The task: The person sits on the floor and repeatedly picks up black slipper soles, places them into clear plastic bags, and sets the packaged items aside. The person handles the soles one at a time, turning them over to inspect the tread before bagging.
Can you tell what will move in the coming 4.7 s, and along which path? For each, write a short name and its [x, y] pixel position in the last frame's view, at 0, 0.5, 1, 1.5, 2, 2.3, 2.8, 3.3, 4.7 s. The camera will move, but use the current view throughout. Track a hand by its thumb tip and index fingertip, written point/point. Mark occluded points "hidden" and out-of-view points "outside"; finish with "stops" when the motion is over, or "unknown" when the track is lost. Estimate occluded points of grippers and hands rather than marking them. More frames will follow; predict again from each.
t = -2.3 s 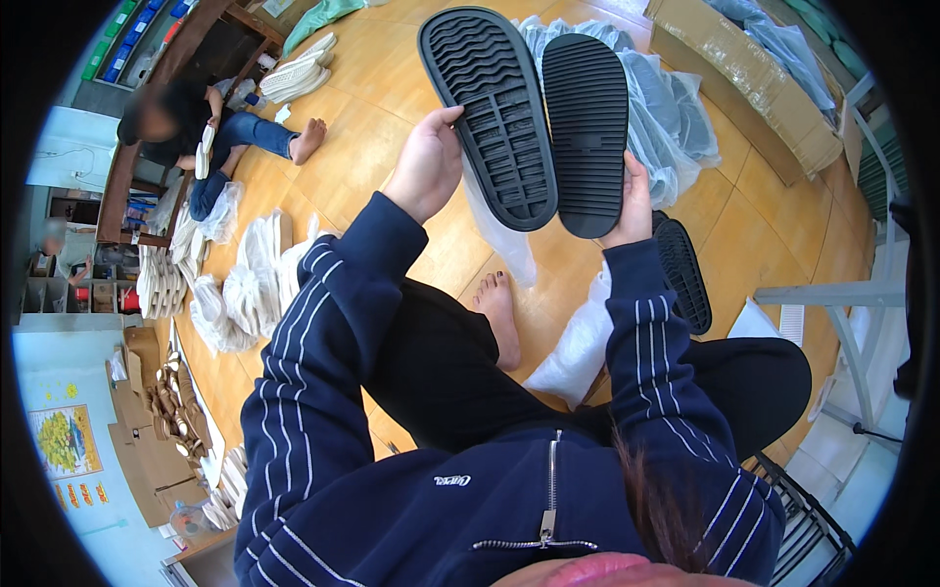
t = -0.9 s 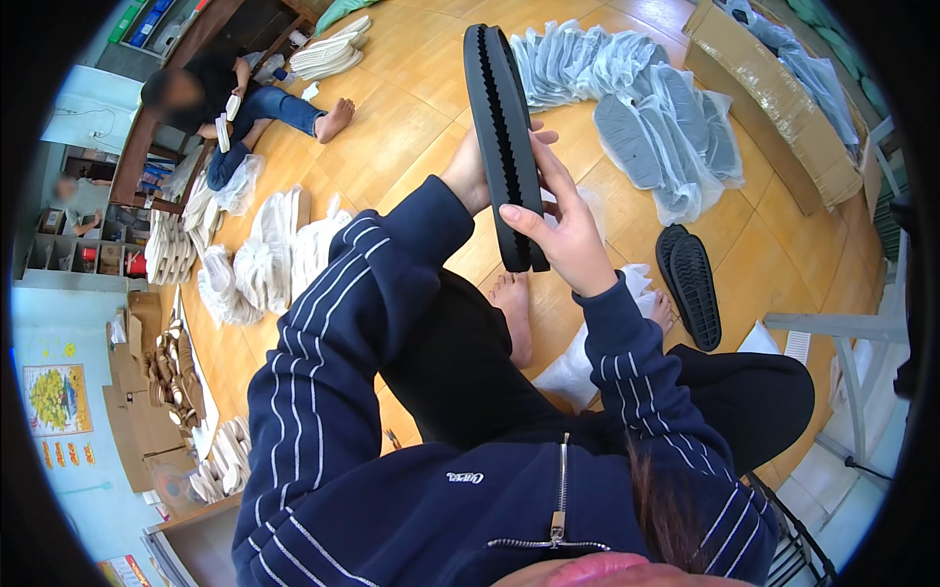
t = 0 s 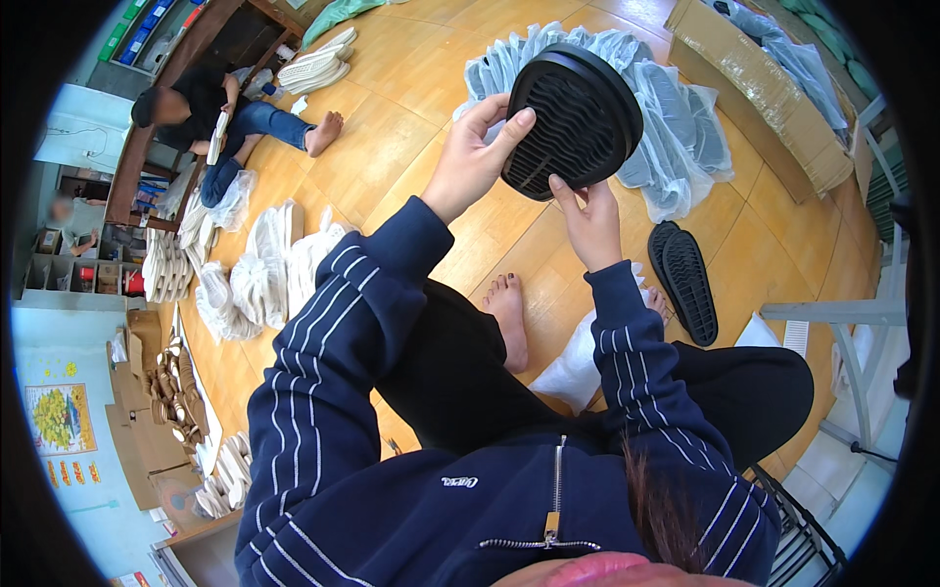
black slipper sole: [566, 126] [557, 160] [558, 186] [574, 173] [591, 160] [601, 151] [650, 161] [645, 159] [606, 155]
black slipper sole: [624, 103] [586, 163] [583, 189] [566, 149] [566, 137] [636, 153] [658, 159] [681, 166] [628, 159]
clear plastic bag: [534, 196] [507, 179] [507, 223] [510, 234] [499, 208] [513, 198] [513, 192] [539, 151] [539, 173]
left hand: [530, 114]/[536, 112] [557, 138]/[554, 113] [562, 157]/[560, 155] [533, 120]/[544, 141] [522, 119]/[536, 130] [533, 145]/[535, 141] [499, 180]/[504, 175] [486, 105]/[493, 142] [503, 144]/[524, 136]
right hand: [553, 180]/[564, 163] [575, 175]/[542, 176] [569, 183]/[545, 185] [583, 159]/[577, 151] [576, 156]/[581, 137] [609, 164]/[559, 145] [662, 190]/[589, 140] [648, 187]/[599, 155] [630, 166]/[593, 160]

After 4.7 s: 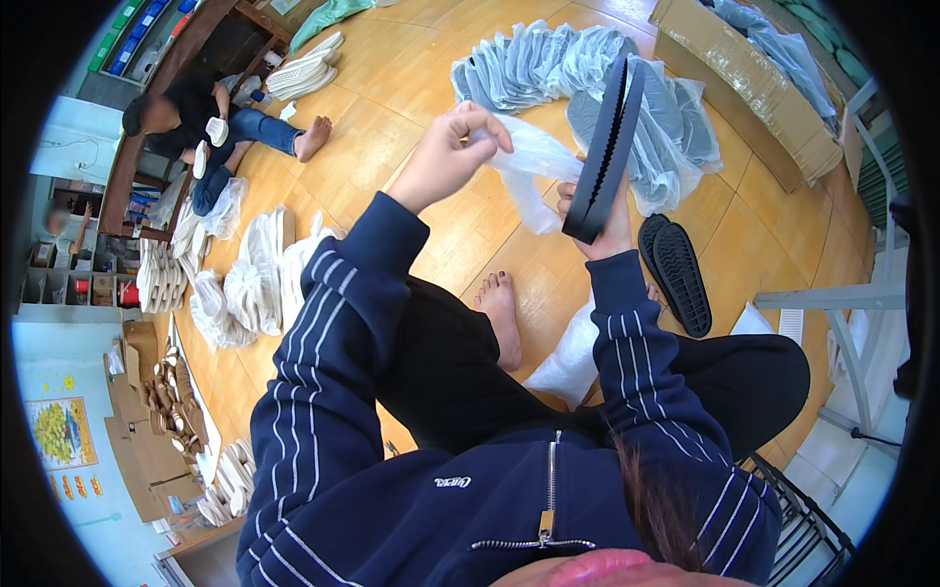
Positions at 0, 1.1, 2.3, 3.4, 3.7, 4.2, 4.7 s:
black slipper sole: [595, 150] hidden [523, 162] hidden hidden hidden hidden
black slipper sole: [617, 153] [530, 177] [544, 180] [689, 57] [779, 44] hidden hidden
clear plastic bag: [529, 169] [478, 97] [535, 206] [689, 54] [775, 40] hidden hidden
black slipper sole: [600, 132] [600, 132] [600, 132] [600, 132] [600, 132] [605, 126] [584, 174]
clear plastic bag: [600, 135] [600, 135] [600, 135] [600, 135] [600, 135] [606, 128] [583, 174]
left hand: [492, 141]/[512, 133] [520, 182]/[568, 140] [499, 142]/[497, 154] [538, 205]/[540, 177] [544, 246]/[553, 208] stops
right hand: [619, 160]/[582, 155] [544, 186]/[585, 143] [588, 171]/[581, 182] [745, 71]/[728, 84] [831, 70]/[831, 82] [631, 169]/[638, 158] [561, 258]/[579, 242]

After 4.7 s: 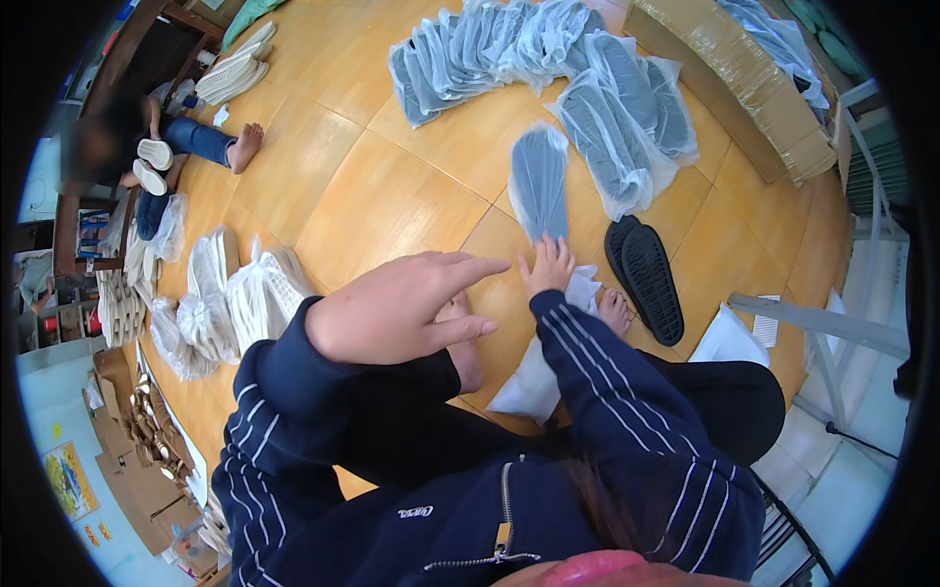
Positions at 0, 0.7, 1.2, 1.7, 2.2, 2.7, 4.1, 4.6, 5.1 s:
black slipper sole: [540, 185] [470, 226] [430, 266] [529, 361] [635, 247] [562, 433] [384, 188] [288, 271] [291, 291]
black slipper sole: hidden hidden hidden hidden hidden hidden [587, 152] [541, 171] [551, 163]
clear plastic bag: [539, 185] [477, 225] [456, 273] [510, 375] [428, 178] [438, 423] [481, 343] [430, 383] [440, 410]
left hand: [489, 328]/[503, 266] [431, 174]/[398, 135] [490, 214]/[475, 169] [474, 241]/[493, 198] [297, 149]/[304, 134] [507, 250]/[514, 227] [378, 140]/[430, 125] [360, 178]/[458, 119] [375, 190]/[471, 132]
right hand: [518, 262]/[537, 243] [541, 201]/[498, 186] [569, 199]/[518, 167] [644, 172]/[613, 158] [688, 184]/[676, 163] [639, 166]/[617, 140] [615, 187]/[577, 167] [617, 207]/[513, 163] [635, 211]/[532, 166]

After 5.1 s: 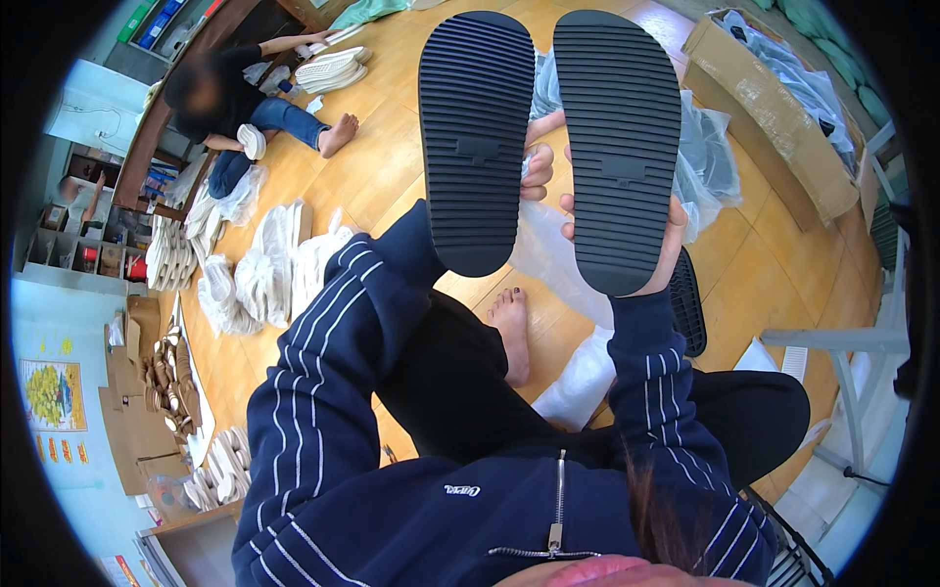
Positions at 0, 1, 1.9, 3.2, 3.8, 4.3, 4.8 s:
black slipper sole: [474, 144] [551, 181] [569, 168] [634, 171] [643, 169] [638, 170] [617, 168]
black slipper sole: [620, 153] [587, 184] [616, 153] [666, 178] [671, 177] [664, 176] [651, 171]
clear plastic bag: [551, 252] [549, 304] [556, 291] [543, 293] [538, 154] [543, 195] [570, 194]
left hand: [506, 138]/[567, 125] [548, 143]/[570, 187] [573, 168]/[560, 157] [521, 244]/[528, 246] [488, 140]/[499, 140] [549, 155]/[530, 185] [572, 192]/[573, 168]
right hand: [678, 193]/[607, 154] [612, 184]/[564, 181] [575, 212]/[575, 202] [642, 196]/[596, 176] [648, 198]/[613, 175] [644, 203]/[620, 182] [636, 196]/[600, 173]

